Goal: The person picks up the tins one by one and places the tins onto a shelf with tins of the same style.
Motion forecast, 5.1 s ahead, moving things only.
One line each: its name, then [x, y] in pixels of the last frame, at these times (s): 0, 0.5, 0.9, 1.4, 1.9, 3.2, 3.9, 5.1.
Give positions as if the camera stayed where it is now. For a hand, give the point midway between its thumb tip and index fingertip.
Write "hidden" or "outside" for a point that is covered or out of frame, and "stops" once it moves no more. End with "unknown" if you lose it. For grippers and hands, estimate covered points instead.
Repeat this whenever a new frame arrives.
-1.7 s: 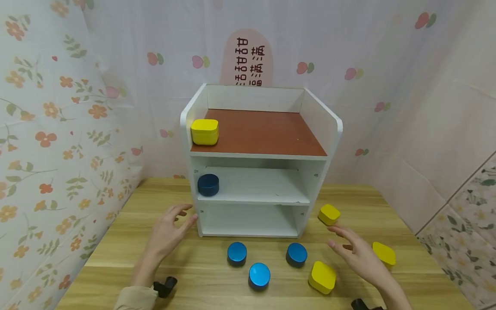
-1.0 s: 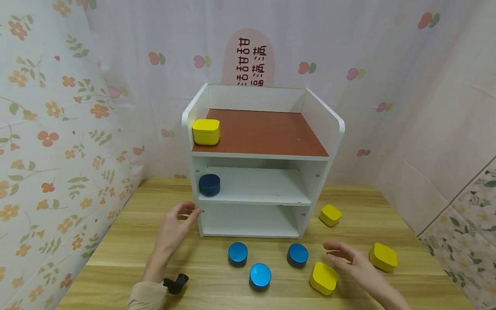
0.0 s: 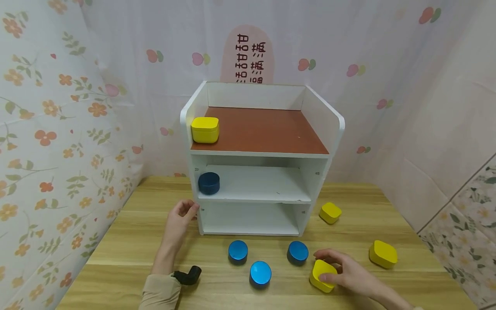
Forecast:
yellow square tin: [323, 276] [323, 275] [323, 276] [321, 275] [314, 253] [258, 147] [252, 127] [242, 131]
right hand: [321, 265] [321, 270] [322, 274] [318, 275] [310, 257] [254, 148] [248, 126] [237, 128]

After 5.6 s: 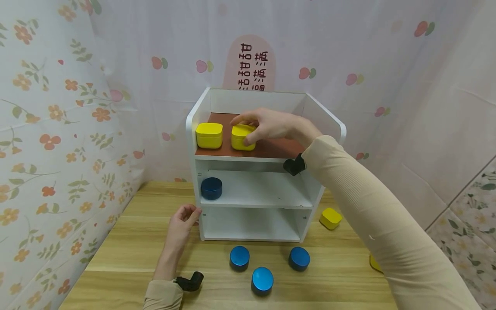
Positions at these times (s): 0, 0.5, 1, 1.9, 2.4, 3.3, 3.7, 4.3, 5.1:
right hand: [239, 133] [236, 131] [242, 117] [288, 128] [309, 145] [351, 184] [355, 194] [343, 200] [335, 206]

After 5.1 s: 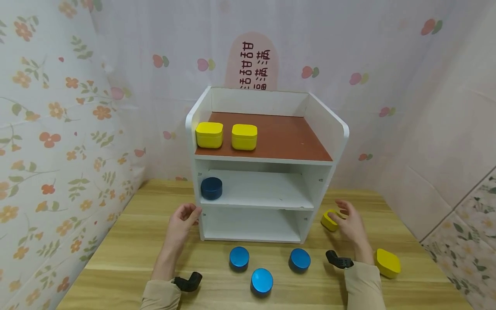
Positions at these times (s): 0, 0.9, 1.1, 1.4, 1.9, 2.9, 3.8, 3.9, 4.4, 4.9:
yellow square tin: [331, 220] [331, 220] [331, 220] [330, 220] [334, 217] [361, 207] [386, 208] [387, 208] [385, 210] [376, 207]
right hand: [336, 207] [334, 217] [334, 218] [333, 219] [336, 216] [365, 205] [387, 203] [389, 203] [387, 202] [375, 203]

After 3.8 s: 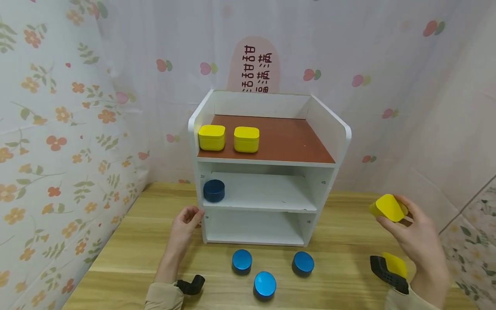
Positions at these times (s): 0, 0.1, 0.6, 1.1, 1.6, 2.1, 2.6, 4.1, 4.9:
yellow square tin: [388, 209] [390, 210] [389, 209] [374, 205] [357, 204] [332, 204] [304, 195] [275, 145] [281, 142]
right hand: [391, 205] [393, 205] [392, 204] [379, 205] [360, 205] [334, 206] [305, 197] [275, 143] [280, 138]

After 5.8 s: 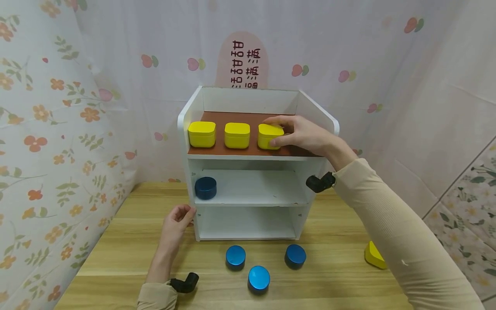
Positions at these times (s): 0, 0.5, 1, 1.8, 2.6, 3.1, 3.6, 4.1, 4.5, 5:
right hand: [270, 133] [273, 128] [291, 130] [364, 151] [383, 200] [387, 233] [385, 248] [382, 251] [380, 252] [368, 244]

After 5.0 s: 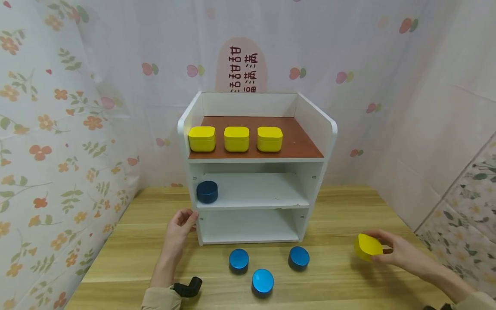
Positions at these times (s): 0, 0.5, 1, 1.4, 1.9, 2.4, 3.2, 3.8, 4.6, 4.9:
yellow square tin: [368, 248] [359, 229] [351, 191] [337, 171] [317, 146] [304, 142] [303, 140] stops
right hand: [370, 244] [361, 228] [353, 191] [339, 171] [320, 148] [305, 141] [304, 138] [301, 134] [297, 133] [282, 159]

